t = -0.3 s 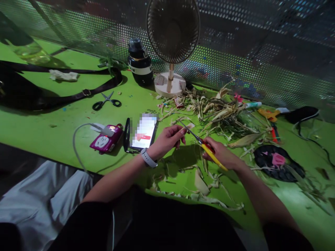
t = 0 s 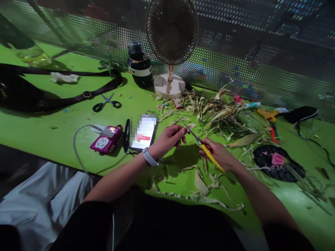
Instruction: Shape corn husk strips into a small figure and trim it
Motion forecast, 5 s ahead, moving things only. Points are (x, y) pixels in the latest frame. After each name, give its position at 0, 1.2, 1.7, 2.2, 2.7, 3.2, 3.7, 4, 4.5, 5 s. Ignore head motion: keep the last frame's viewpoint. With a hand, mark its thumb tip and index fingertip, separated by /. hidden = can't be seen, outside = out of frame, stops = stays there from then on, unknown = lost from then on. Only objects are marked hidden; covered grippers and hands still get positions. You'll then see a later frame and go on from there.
long pale corn husk strip: (182, 132) (197, 148) (206, 144) (203, 137) (203, 136) (198, 144) (198, 141) (200, 145) (202, 145) (204, 142)
left hand: (190, 130)/(188, 135) (210, 151)/(205, 145) (214, 148)/(210, 152) (193, 144)/(196, 150) (188, 141)/(195, 150) (190, 151)/(197, 154) (187, 147)/(184, 141) (189, 151)/(191, 157) (193, 155)/(191, 155) (191, 153)/(196, 147)
right hand: (197, 151)/(204, 151) (213, 146)/(210, 150) (224, 136)/(226, 146) (223, 126)/(229, 136) (223, 123)/(230, 133) (226, 126)/(225, 133) (229, 125)/(229, 133) (228, 127)/(229, 134) (226, 129)/(231, 138) (226, 128)/(231, 137)

